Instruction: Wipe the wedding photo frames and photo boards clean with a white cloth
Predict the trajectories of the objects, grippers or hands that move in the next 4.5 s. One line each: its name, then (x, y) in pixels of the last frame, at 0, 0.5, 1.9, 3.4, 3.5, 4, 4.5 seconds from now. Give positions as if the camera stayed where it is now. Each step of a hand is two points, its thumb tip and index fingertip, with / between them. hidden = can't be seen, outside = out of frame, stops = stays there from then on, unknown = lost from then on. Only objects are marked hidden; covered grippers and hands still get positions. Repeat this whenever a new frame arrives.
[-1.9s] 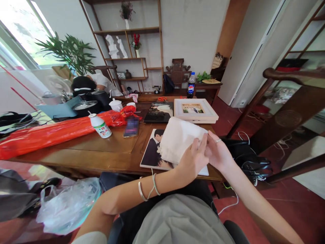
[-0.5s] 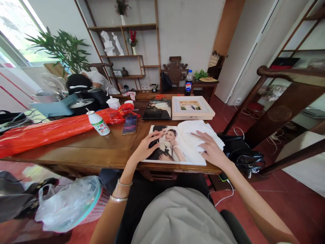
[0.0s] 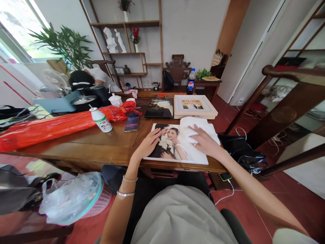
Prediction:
white cloth: (199, 134) (195, 139) (198, 132) (198, 132) (198, 132) (194, 139) (190, 148)
right hand: (194, 143)/(188, 141) (195, 150)/(185, 148) (192, 140)/(187, 136) (193, 140)/(189, 137) (194, 141)/(189, 139) (192, 150)/(185, 148) (192, 168)/(181, 165)

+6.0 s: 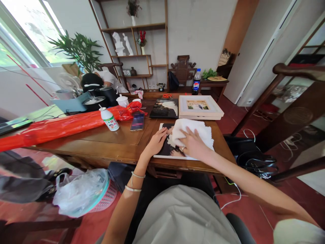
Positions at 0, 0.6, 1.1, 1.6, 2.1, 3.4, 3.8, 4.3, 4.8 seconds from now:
white cloth: (192, 136) (185, 141) (176, 124) (201, 144) (206, 131) (199, 139) (198, 144) (200, 128) (190, 145)
right hand: (183, 149)/(177, 143) (182, 157)/(174, 151) (174, 130)/(166, 127) (205, 161)/(193, 160) (203, 142)/(195, 138) (199, 150)/(192, 150) (196, 160)/(187, 158) (193, 134)/(189, 131) (189, 162)/(179, 157)

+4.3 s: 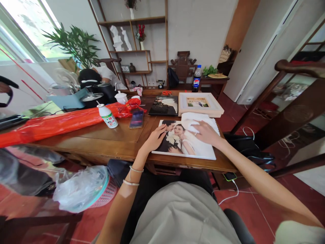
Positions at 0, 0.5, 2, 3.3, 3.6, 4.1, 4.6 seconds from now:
white cloth: (200, 126) (190, 143) (183, 138) (184, 152) (187, 127) (187, 153) (189, 126)
right hand: (192, 132)/(188, 129) (189, 160)/(179, 155) (174, 148)/(171, 142) (181, 167)/(173, 166) (182, 136)/(173, 134) (182, 173)/(172, 168) (184, 136)/(176, 134)

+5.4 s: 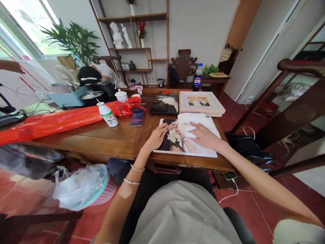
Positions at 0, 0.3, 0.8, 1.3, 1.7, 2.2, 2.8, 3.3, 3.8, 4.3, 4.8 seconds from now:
white cloth: (198, 127) (192, 147) (204, 128) (201, 134) (202, 131) (196, 130) (189, 145) (190, 134) (189, 132) (185, 137) (174, 118)
right hand: (194, 138)/(187, 137) (194, 167)/(182, 163) (198, 137)/(194, 135) (198, 144)/(196, 145) (201, 140)/(195, 140) (193, 137)/(188, 136) (191, 163)/(179, 159) (179, 146)/(174, 142) (173, 143)/(172, 136) (176, 148)/(173, 142) (168, 121)/(165, 122)

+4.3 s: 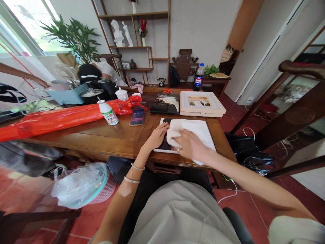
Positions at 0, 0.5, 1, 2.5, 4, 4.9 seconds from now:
white cloth: (186, 137) (175, 118) (202, 132) (192, 124) (198, 124) (199, 124)
right hand: (176, 147)/(173, 141) (169, 120)/(165, 121) (198, 142)/(190, 138) (187, 134)/(181, 133) (193, 131)/(189, 129) (194, 130)/(190, 128)

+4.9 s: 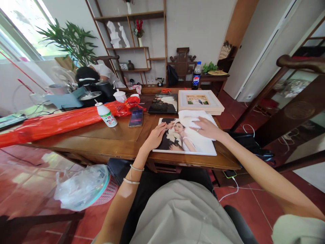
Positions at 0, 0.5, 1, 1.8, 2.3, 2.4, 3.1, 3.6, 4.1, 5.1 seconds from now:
white cloth: (197, 123) (198, 155) (190, 121) (189, 121) (180, 148) (182, 134) (183, 118) (200, 134) (187, 122) (192, 131)
right hand: (192, 128)/(188, 127) (202, 175)/(191, 175) (184, 127)/(180, 125) (177, 128)/(175, 124) (169, 159)/(166, 154) (172, 146)/(170, 142) (179, 124)/(173, 118) (196, 145)/(188, 143) (180, 131)/(177, 128) (184, 143)/(178, 140)

